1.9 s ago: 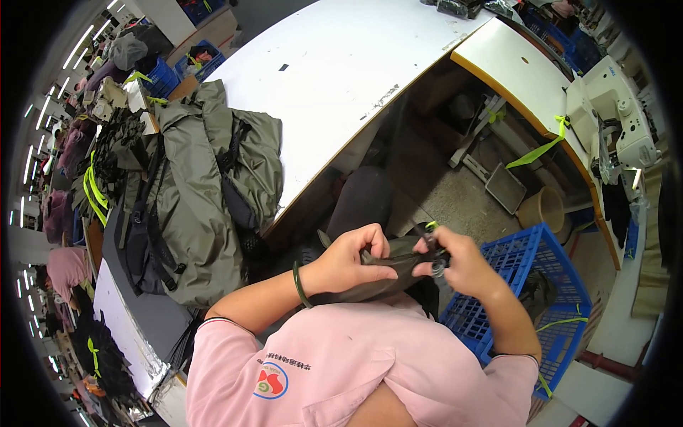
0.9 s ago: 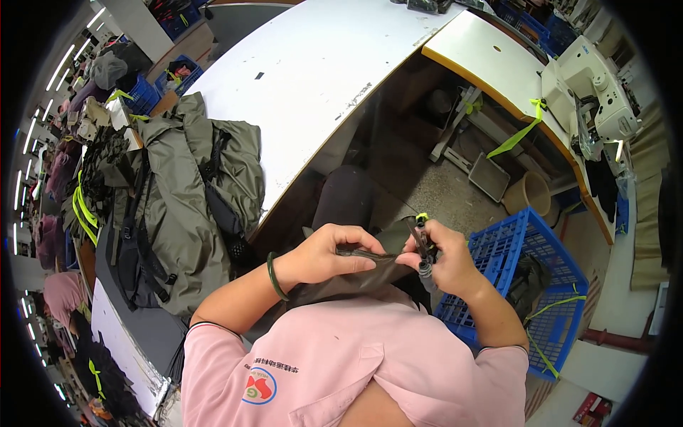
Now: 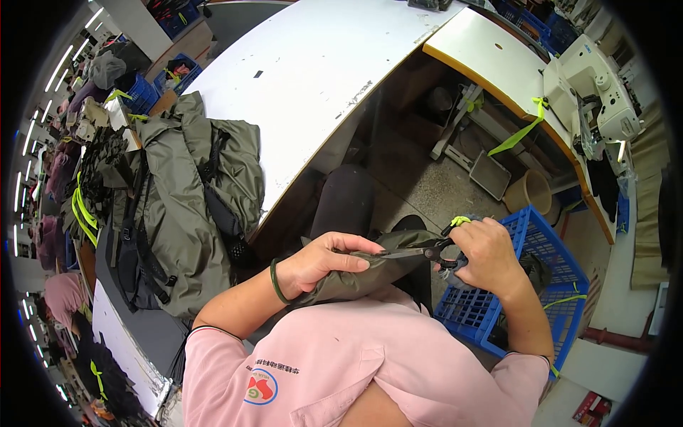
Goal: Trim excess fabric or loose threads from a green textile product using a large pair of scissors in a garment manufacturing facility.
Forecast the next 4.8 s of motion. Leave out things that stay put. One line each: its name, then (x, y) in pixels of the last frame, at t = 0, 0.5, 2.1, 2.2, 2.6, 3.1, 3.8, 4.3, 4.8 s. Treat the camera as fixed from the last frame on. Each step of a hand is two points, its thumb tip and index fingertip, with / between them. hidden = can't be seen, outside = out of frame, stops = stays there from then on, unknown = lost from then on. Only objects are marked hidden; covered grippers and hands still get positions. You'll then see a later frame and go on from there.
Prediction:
large scissors with neon ribbon: (434, 250) (434, 257) hidden (616, 288) (533, 193) (465, 205) (444, 248) (443, 250) (441, 256)
olive green backpack: (365, 274) (365, 279) (532, 292) stops
olive green backpack: (173, 222) (173, 222) (145, 198) (116, 188) hidden (369, 252) (357, 227) stops
left hand: (367, 265)/(381, 252) (367, 272)/(383, 258) (67, 130)/(67, 134) unknown

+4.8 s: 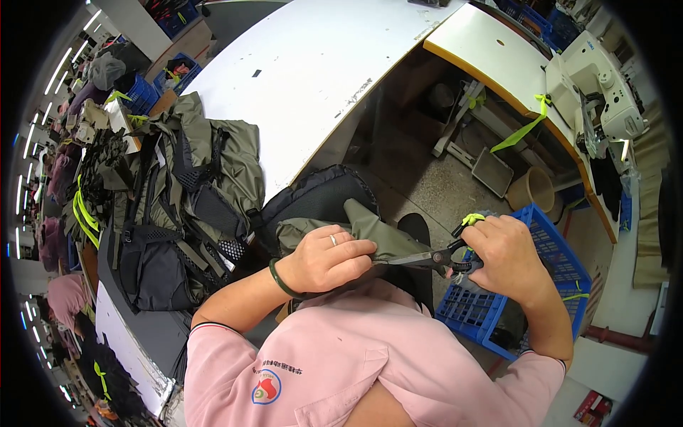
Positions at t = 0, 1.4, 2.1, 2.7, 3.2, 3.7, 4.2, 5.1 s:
large scissors with neon ribbon: (442, 257) (456, 223) (439, 209) (447, 221) (453, 235) (453, 234) (463, 221) (455, 241)
olive green backpack: (352, 230) (352, 265) (355, 263) (349, 261) (349, 259) (348, 260) (349, 261) (341, 261)
left hand: (361, 268)/(364, 260) (368, 262)/(384, 254) (362, 255)/(379, 248) (356, 247)/(374, 241) (354, 245)/(372, 238) (356, 246)/(373, 240) (357, 250)/(375, 243) (333, 251)/(333, 244)
right hand: (469, 264)/(475, 245) (436, 248)/(441, 237) (422, 243)/(424, 236) (440, 234)/(458, 218) (468, 236)/(481, 230) (471, 230)/(484, 230) (469, 226)/(488, 224) (437, 255)/(447, 247)

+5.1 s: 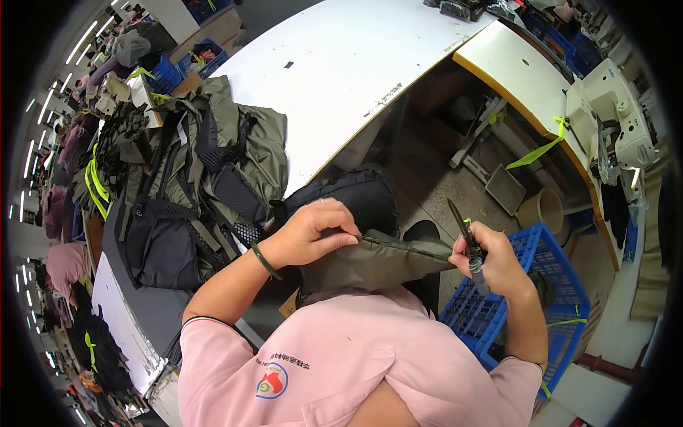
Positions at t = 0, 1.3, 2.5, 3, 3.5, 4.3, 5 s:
large scissors with neon ribbon: (472, 246) (438, 249) (446, 238) (436, 216) (440, 245) (439, 259) (439, 239)
olive green backpack: (361, 254) (363, 262) (364, 270) (366, 261) (376, 249) (378, 249) (370, 262)
left hand: (353, 243)/(354, 237) (363, 253)/(375, 247) (377, 267)/(392, 257) (366, 254)/(365, 240) (358, 264)/(358, 263) (359, 271)/(360, 271) (368, 257)/(376, 242)
right hand: (453, 258)/(464, 251) (466, 244)/(472, 247) (425, 265)/(437, 246) (412, 247)/(422, 234) (414, 266)/(428, 253) (458, 258)/(468, 245) (461, 236)/(470, 233)

